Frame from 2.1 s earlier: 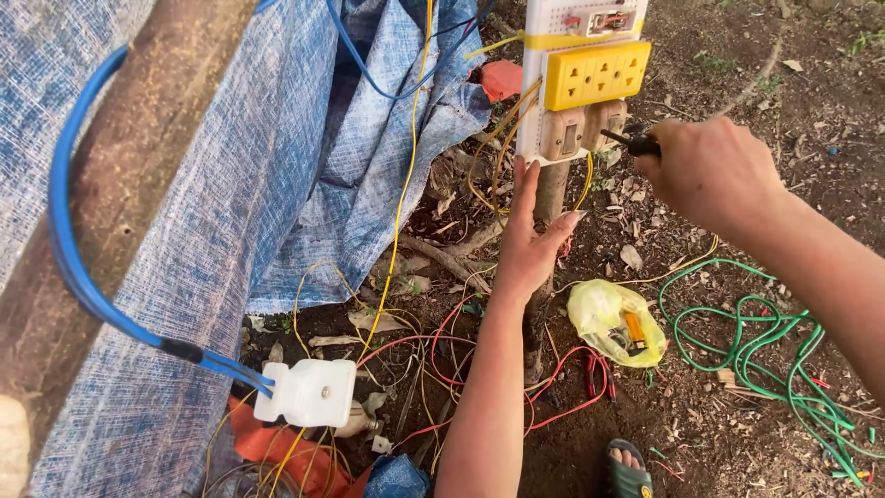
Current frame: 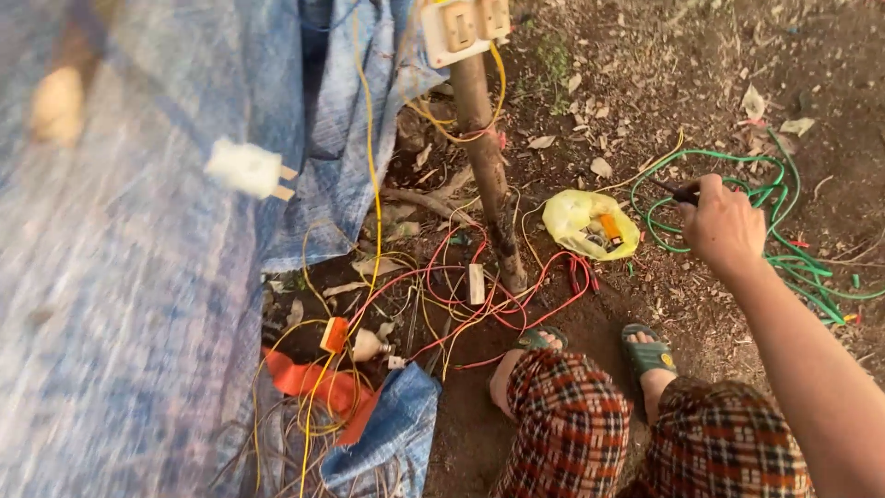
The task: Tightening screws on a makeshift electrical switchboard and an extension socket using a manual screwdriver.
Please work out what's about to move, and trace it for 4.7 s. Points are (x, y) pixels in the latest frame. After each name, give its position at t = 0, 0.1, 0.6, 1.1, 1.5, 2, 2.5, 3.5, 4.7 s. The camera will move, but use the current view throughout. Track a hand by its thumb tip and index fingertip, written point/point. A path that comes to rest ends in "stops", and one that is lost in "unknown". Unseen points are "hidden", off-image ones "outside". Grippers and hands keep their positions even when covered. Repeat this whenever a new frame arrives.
black-handled screwdriver: (683, 195) (685, 196) (636, 219) (580, 247) (578, 257) (596, 253) (608, 265) (622, 254) (608, 288)
left hand: outside (659, 454)/(650, 434) (605, 300)/(605, 290) (575, 301)/(575, 291) (580, 304)/(578, 296) (582, 305)/(580, 299) (581, 307)/(579, 299) (575, 308)/(574, 298) (580, 286)/(583, 290)
right hand: (685, 201)/(699, 197) (689, 204)/(705, 206) (647, 227)/(652, 239) (586, 258)/(596, 250) (583, 262)/(576, 252) (595, 258)/(601, 256) (611, 271)/(615, 275) (610, 263)/(612, 266) (595, 301)/(595, 293)

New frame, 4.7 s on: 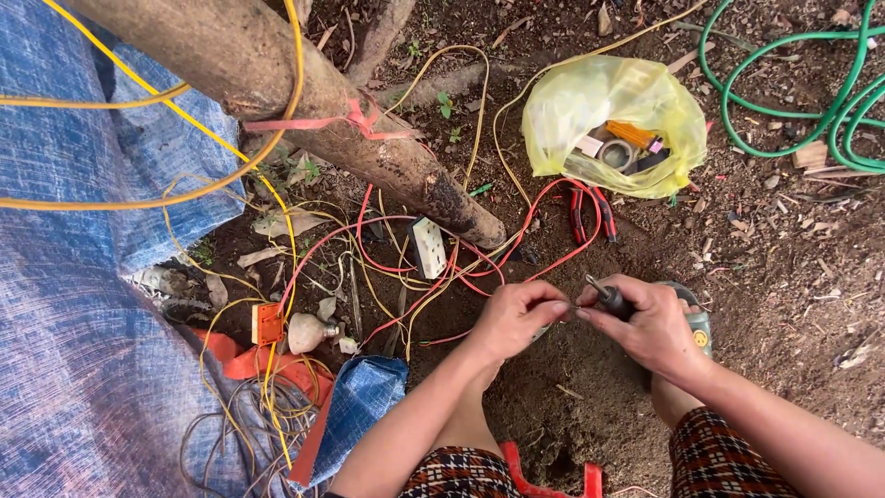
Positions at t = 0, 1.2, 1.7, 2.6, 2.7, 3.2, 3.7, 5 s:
black-handled screwdriver: (610, 297) (625, 308) (645, 312) (605, 320) (606, 319) (604, 307) (641, 285) (594, 302)
white extension socket cover: (430, 248) (511, 306) (565, 296) (570, 302) (573, 305) (574, 310) (555, 289) (545, 282)
black extension socket base: (416, 248) (511, 261) (542, 275) (547, 284) (551, 286) (554, 289) (529, 275) (527, 267)
left hand: (563, 309)/(567, 311) (516, 295)/(503, 254) (552, 318)/(550, 269) (560, 331)/(557, 280) (562, 335)/(561, 280) (566, 336)/(565, 286) (545, 314)/(543, 268) (538, 305)/(524, 267)
right hand: (587, 316)/(588, 305) (595, 324)/(600, 313) (607, 332)/(610, 313) (592, 319)/(589, 301) (593, 317)/(591, 301) (592, 322)/(595, 298) (646, 303)/(634, 256) (612, 321)/(606, 281)

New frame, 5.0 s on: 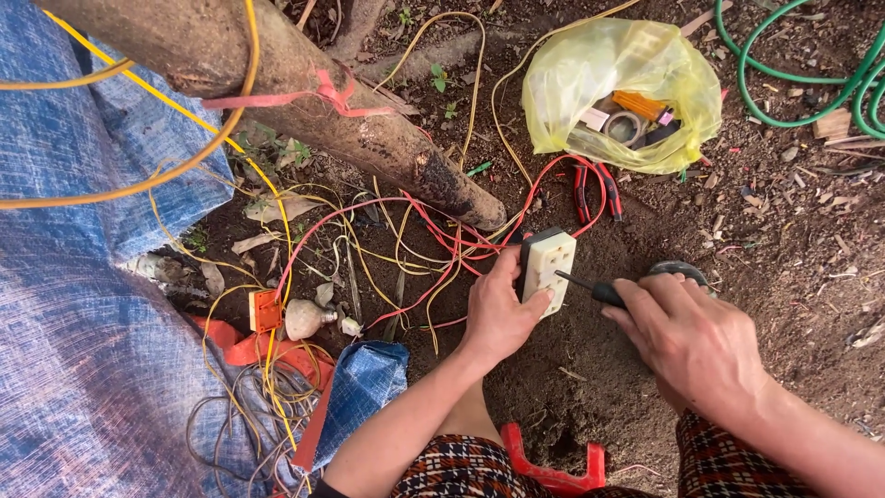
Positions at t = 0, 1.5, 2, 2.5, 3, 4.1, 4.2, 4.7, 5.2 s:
black-handled screwdriver: (603, 292) (585, 286) (578, 281) (580, 283) (649, 251) (629, 272) (620, 273) (594, 293) (690, 165)
white extension socket cover: (549, 273) (536, 265) (532, 264) (534, 266) (542, 250) (554, 265) (555, 258) (574, 248) (682, 127)
black extension socket base: (527, 260) (515, 254) (512, 253) (512, 253) (521, 249) (526, 228) (519, 224) (539, 234) (551, 254)
left hand: (543, 294)/(528, 253) (535, 283)/(523, 260) (537, 281)/(520, 255) (536, 282)/(523, 256) (542, 268)/(525, 250) (551, 279)/(535, 240) (550, 274)/(530, 236) (559, 271)/(544, 242) (532, 272)/(532, 236)
right hand: (621, 312)/(616, 269) (600, 301)/(609, 268) (610, 305)/(605, 277) (620, 309)/(601, 270) (625, 260)/(600, 264) (591, 293)/(593, 275) (588, 295)/(593, 250) (581, 290)/(583, 244) (672, 171)/(696, 132)

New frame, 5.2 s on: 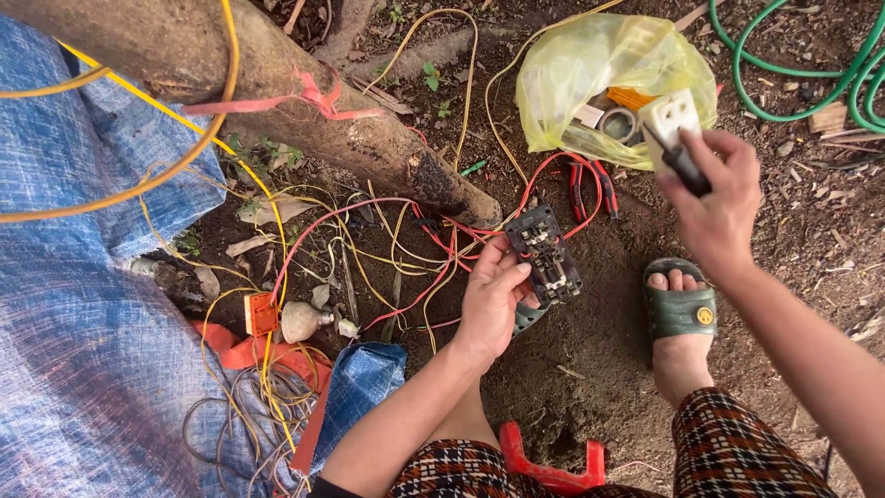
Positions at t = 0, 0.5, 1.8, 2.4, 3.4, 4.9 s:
black-handled screwdriver: (680, 163) (642, 134) outside outside outside outside
white extension socket cover: (671, 126) (646, 109) outside stops
black extension socket base: (543, 255) (529, 265) (535, 494) outside outside (459, 465)
left hand: (525, 272)/(525, 236) (523, 267)/(518, 237) outside/(504, 418) outside outside/(432, 488) (441, 489)/(465, 428)
right hand: (663, 170)/(686, 130) (645, 132)/(651, 109) outside outside outside outside

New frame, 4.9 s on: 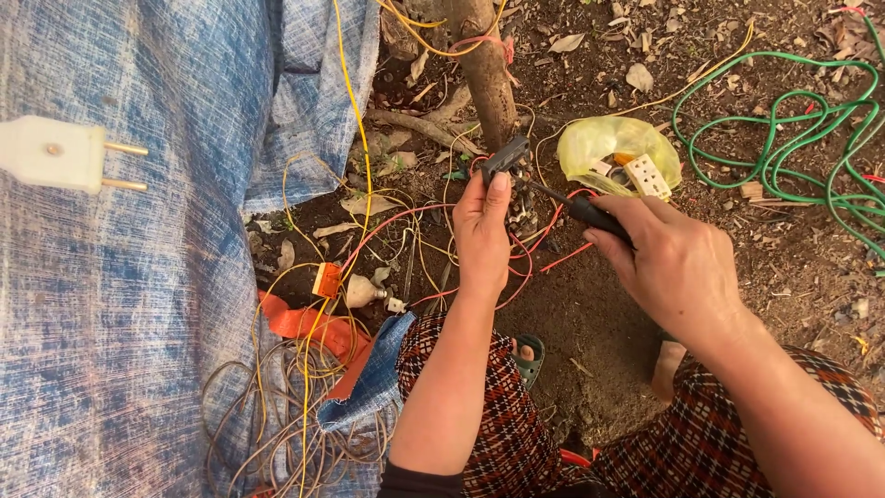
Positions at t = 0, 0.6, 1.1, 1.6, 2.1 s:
black-handled screwdriver: (581, 209) (568, 219) (565, 219) (549, 216) (566, 221)
left hand: (504, 180)/(514, 165) (498, 176)/(513, 170) (487, 180)/(500, 157) (483, 180)/(495, 158) (478, 177)/(508, 172)
right hand: (597, 232)/(603, 198) (583, 235)/(589, 203) (577, 236)/(577, 207) (594, 238)/(558, 204) (580, 239)/(582, 206)

